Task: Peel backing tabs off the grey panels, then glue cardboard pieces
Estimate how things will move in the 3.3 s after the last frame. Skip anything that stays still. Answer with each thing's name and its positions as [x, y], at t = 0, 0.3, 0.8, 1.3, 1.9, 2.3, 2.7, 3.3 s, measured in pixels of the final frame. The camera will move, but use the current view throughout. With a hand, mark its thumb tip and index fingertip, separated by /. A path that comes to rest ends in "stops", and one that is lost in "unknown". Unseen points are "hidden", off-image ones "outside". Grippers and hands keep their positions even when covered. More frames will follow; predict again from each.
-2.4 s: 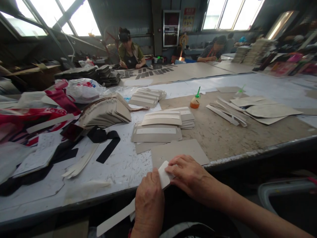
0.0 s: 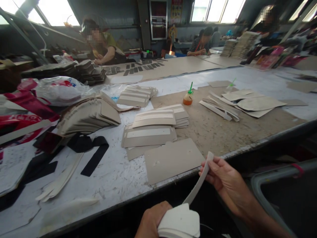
bundle of white strips: [177, 223] [190, 224] [149, 195] [140, 178] [140, 175] [142, 175] [144, 174] [153, 171]
narrow off-white strip: [198, 183] [188, 175] [172, 163] [168, 146] [167, 145] [169, 145] [167, 145] [167, 147]
left hand: [174, 228]/[174, 225] [175, 226]/[178, 220] [139, 196]/[147, 193] [139, 170]/[149, 162] [140, 168]/[148, 160] [142, 167]/[149, 160] [141, 169]/[150, 162] [140, 168]/[149, 163]
right hand: [209, 161]/[210, 157] [193, 201]/[186, 200] [167, 166]/[171, 172] [151, 150]/[155, 153] [151, 150]/[155, 153] [152, 150]/[155, 152] [162, 146]/[167, 147] [166, 146]/[169, 147]

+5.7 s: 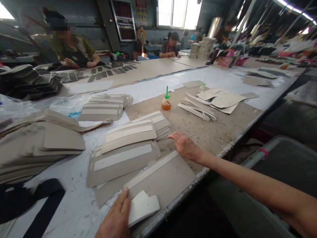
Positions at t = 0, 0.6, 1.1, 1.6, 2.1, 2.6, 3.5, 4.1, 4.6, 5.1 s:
bundle of white strips: [139, 210] outside outside outside outside outside outside outside outside outside
grey cardboard panel: [161, 183] [164, 188] [159, 192] [160, 196] [156, 198] [161, 212] [159, 199] [164, 185] [161, 189] [161, 189]
narrow off-white strip: [152, 169] [155, 170] [153, 170] [153, 172] [147, 179] [149, 190] [147, 182] [152, 172] stops
left hand: [115, 222]/[130, 199] [109, 201]/[110, 199] [118, 199]/[111, 228] [117, 208]/outside [113, 218]/outside unknown
right hand: [178, 143]/[168, 141] [174, 158]/[173, 156] [173, 161]/[174, 158] [172, 166]/[172, 162] [176, 164]/[174, 162] [174, 174]/[177, 174] [167, 165]/[172, 169] [172, 156]/[171, 153] [153, 218]/[152, 216] outside

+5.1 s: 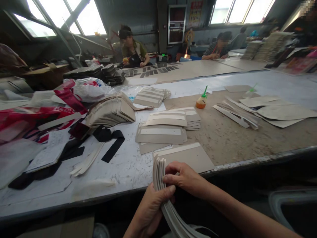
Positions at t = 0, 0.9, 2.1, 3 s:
bundle of white strips: [166, 202] [146, 193] [156, 194] [166, 190]
wide white strip: hidden [174, 172] [183, 167] [176, 158]
left hand: [175, 187]/[173, 180] [156, 183]/[154, 183] [163, 192]/[161, 186] [156, 186]/[164, 173]
right hand: [164, 179]/[165, 180] [167, 163]/[177, 170] [174, 160]/[173, 163] [166, 160]/[164, 160]

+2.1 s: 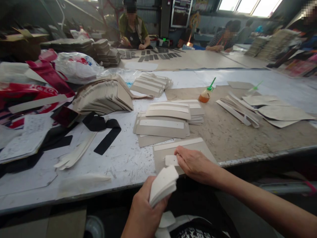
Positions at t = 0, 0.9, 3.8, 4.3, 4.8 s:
bundle of white strips: [159, 193] [168, 187] hidden [175, 182] [173, 182]
wide white strip: [188, 164] [179, 153] [179, 152] [178, 154] [181, 152]
left hand: [168, 191]/[165, 184] [156, 182]/[166, 168] unknown
right hand: [178, 156]/[177, 159] [168, 155]/[166, 154] [204, 142]/[203, 138] [181, 138]/[181, 125] [155, 147]/[152, 134]

